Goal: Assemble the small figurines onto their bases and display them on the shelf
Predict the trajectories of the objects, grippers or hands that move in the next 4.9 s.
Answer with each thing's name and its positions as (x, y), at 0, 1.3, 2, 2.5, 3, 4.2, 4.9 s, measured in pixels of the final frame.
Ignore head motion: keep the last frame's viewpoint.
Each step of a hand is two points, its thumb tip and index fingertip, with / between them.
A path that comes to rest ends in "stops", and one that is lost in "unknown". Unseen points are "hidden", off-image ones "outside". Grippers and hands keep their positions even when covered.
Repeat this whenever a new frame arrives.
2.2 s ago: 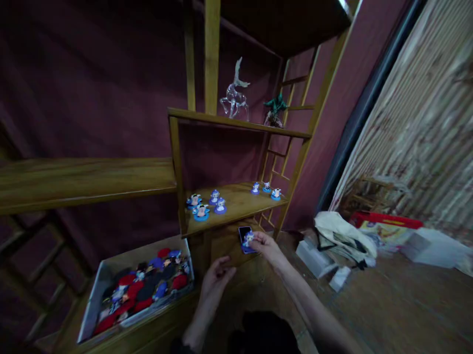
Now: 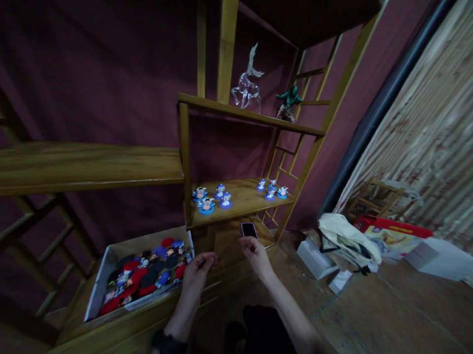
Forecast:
round purple base: (160, 252) hidden (141, 262) (101, 266) (78, 276) (119, 264) (142, 259)
purple and white duck figurine: hidden hidden hidden hidden hidden (169, 255) (175, 245)
left hand: (216, 256)/(215, 254) (93, 277)/(83, 274) (107, 270)/(97, 267) (127, 267)/(128, 262) (111, 272)/(104, 268) (145, 262)/(141, 260) (162, 256)/(161, 254)
right hand: (245, 247)/(242, 240) (168, 258)/(168, 260) (163, 265)/(166, 253) (125, 275)/(124, 259) (174, 248)/(171, 244) (170, 255)/(174, 248) (174, 249)/(179, 239)

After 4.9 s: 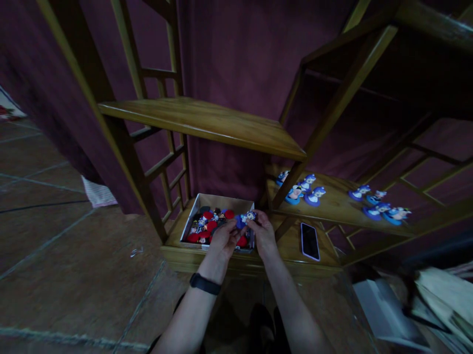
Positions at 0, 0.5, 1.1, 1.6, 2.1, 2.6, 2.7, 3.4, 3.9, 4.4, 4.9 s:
purple and white duck figurine: (249, 216) (249, 216) (250, 216) (250, 216) (251, 217) (249, 217) (250, 217) (248, 218) (249, 218) (248, 216) (239, 213)
right hand: (249, 220)/(252, 212) (246, 220)/(251, 213) (248, 220)/(252, 213) (248, 220)/(252, 212) (249, 221)/(253, 214) (248, 222)/(251, 214) (247, 223)/(251, 214) (247, 224)/(249, 214) (246, 223)/(250, 214) (248, 222)/(248, 211) (244, 223)/(242, 215)

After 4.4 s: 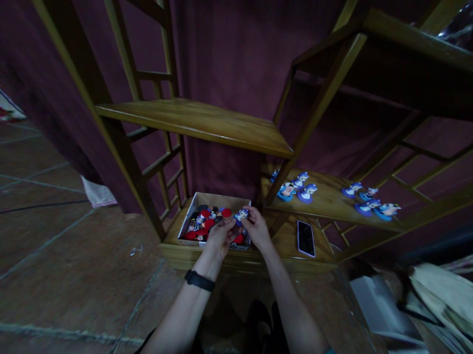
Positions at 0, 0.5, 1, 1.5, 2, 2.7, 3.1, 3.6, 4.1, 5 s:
round purple base: (237, 219) (234, 218) (238, 221) (238, 221) (246, 220) (250, 223) (240, 221) (240, 218) stops
purple and white duck figurine: (243, 213) (234, 211) (240, 214) (239, 216) (247, 217) (251, 220) (239, 215) (236, 214) (233, 215) (239, 210)
left hand: (236, 221)/(234, 220) (236, 222)/(232, 217) (239, 223)/(235, 219) (236, 223)/(237, 222) (237, 227)/(241, 219) (240, 229)/(245, 219) (240, 222)/(240, 220) (241, 221)/(240, 219) (241, 220)/(237, 214) (239, 217)/(236, 215)
right hand: (243, 220)/(243, 209) (239, 220)/(238, 213) (240, 219)/(239, 216) (239, 221)/(239, 219) (242, 224)/(245, 217) (244, 225)/(247, 216) (246, 221)/(246, 216) (243, 221)/(244, 211) (240, 223)/(241, 211) (245, 220)/(246, 212)

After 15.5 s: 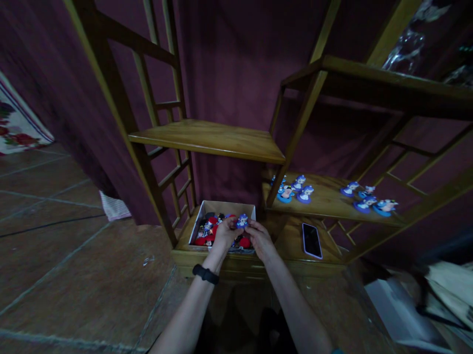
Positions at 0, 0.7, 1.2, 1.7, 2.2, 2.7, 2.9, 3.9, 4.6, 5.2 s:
round purple base: (242, 225) (248, 237) (250, 235) (250, 234) (247, 236) (248, 233) stops
purple and white duck figurine: (243, 219) (248, 231) (248, 229) (251, 228) (255, 231) (256, 230) (255, 229) (249, 223) (246, 228) (243, 227)
left hand: (246, 231)/(242, 221) (246, 243)/(249, 233) (256, 240)/(253, 233) (254, 240)/(250, 232) (251, 243)/(250, 230) (251, 238)/(248, 227) stops
right hand: (246, 227)/(246, 222) (250, 239)/(249, 233) (258, 235)/(255, 230) (256, 236)/(254, 232) (254, 235)/(254, 228) (254, 234)/(253, 227) (253, 233)/(252, 226) (254, 233)/(252, 226) (252, 232)/(250, 227) (250, 235)/(250, 225)

